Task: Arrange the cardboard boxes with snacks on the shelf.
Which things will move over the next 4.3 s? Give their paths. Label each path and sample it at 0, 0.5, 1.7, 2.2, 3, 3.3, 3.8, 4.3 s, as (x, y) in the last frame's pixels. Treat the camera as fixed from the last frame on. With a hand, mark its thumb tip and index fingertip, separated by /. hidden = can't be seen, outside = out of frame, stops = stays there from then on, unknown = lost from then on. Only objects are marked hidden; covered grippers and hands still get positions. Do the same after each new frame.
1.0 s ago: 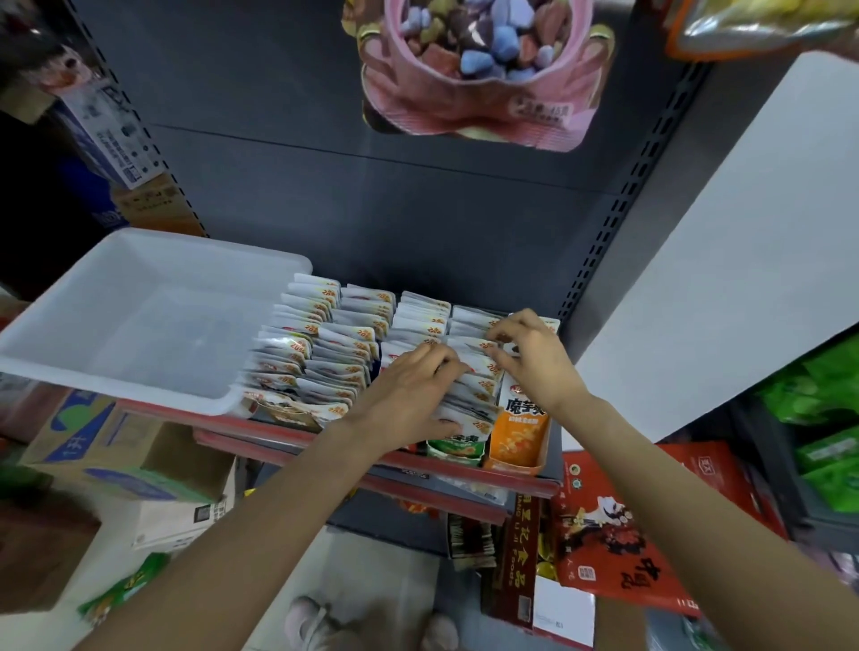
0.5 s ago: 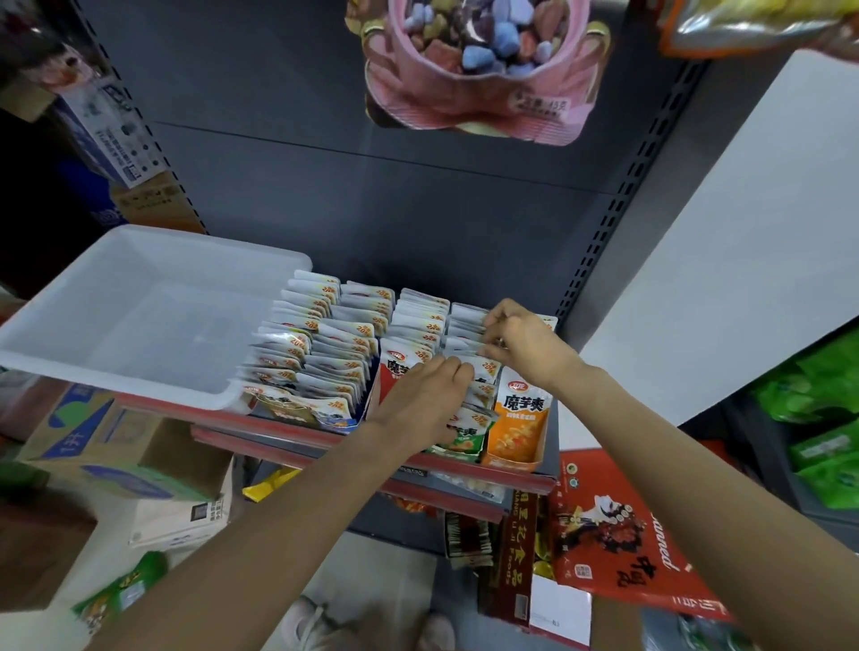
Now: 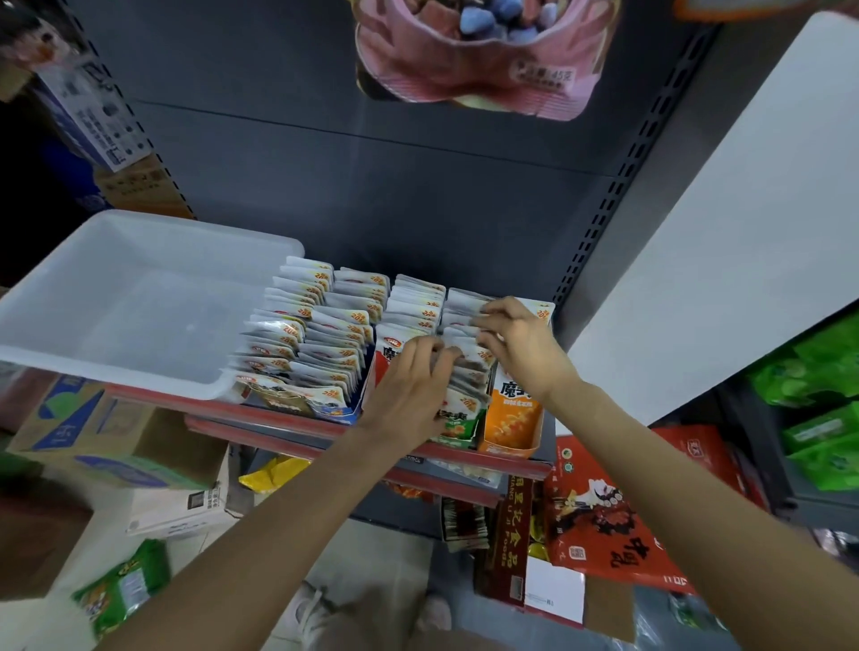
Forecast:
orange and white snack packets in display box: (515, 397) (515, 397) (515, 397) (515, 397) (515, 397) (519, 387) (528, 388) (532, 388)
left hand: (451, 410)/(463, 337) (469, 418)/(457, 314) (442, 416)/(433, 360) (444, 395)/(434, 336) (470, 410)/(466, 309) (500, 348)/(506, 310) (511, 395)/(510, 325) (523, 391)/(514, 328)
right hand: (481, 327)/(474, 310) (482, 355)/(478, 306) (452, 397)/(486, 332) (458, 400)/(483, 335) (452, 412)/(480, 312) (525, 361)/(530, 312) (523, 375)/(538, 319) (526, 388)/(528, 337)

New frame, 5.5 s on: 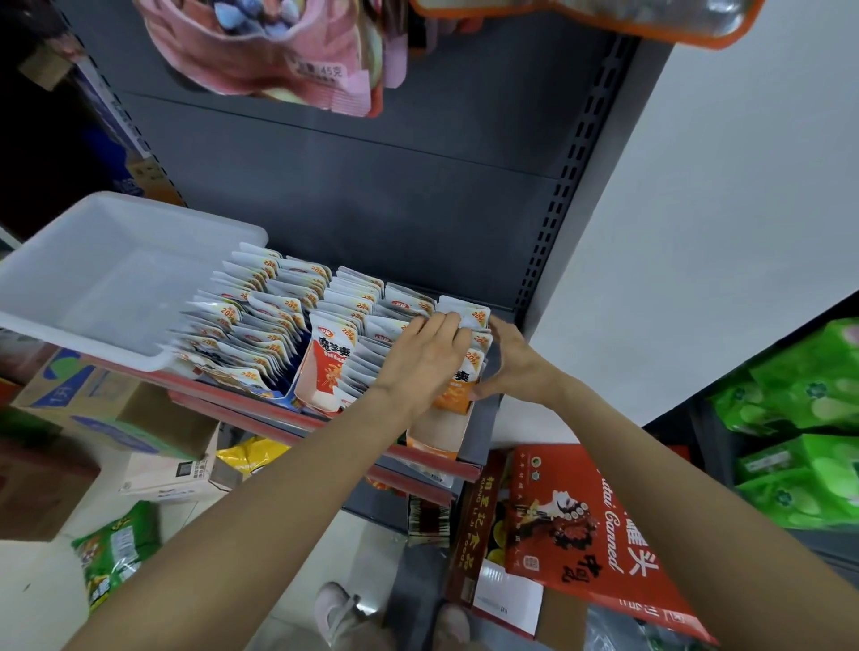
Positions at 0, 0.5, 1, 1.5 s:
left hand: (441, 361)/(463, 325) (430, 360)/(467, 281) (441, 353)/(483, 291) (439, 362)/(468, 284)
right hand: (468, 397)/(471, 323) (429, 395)/(486, 315) (450, 377)/(481, 309) (447, 374)/(498, 299)

